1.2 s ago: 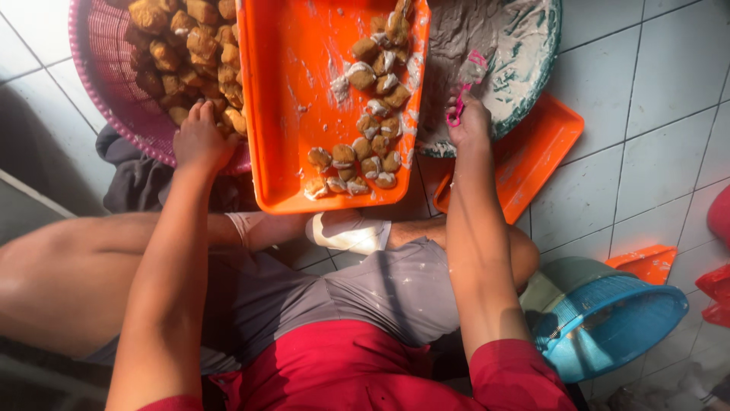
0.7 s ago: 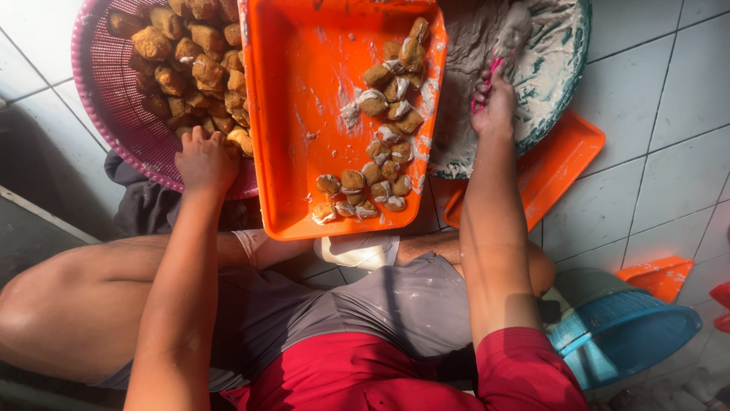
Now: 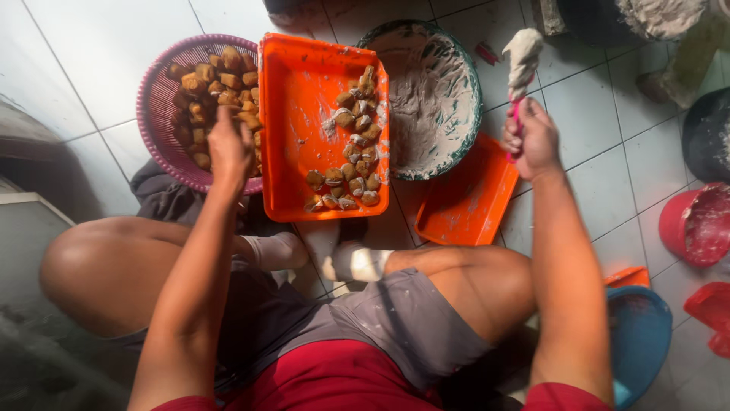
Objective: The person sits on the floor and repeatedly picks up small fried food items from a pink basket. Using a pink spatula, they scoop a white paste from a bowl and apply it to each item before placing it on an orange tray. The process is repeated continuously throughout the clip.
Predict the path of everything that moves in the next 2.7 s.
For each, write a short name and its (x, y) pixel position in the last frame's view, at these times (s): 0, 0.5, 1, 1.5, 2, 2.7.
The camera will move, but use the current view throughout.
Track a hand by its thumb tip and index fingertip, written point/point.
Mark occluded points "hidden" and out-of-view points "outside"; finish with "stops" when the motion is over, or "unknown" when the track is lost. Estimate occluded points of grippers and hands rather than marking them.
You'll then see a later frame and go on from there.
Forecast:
pink spatula: (518, 94) (499, 112) (516, 98) (595, 101) (575, 117) (506, 107)
small golden fried food piece: hidden (326, 175) (388, 169) (442, 186) (452, 170) (452, 155)
left hand: (242, 124)/(236, 112) (321, 168)/(325, 167) (384, 161)/(388, 159) (440, 188)/(445, 175) (451, 168)/(449, 155) (451, 150)/(453, 148)
right hand: (524, 97)/(513, 109) (503, 112)/(499, 125) (529, 99)/(511, 117) (602, 121)/(566, 133) (527, 162)/(542, 159) (481, 144)/(481, 146)

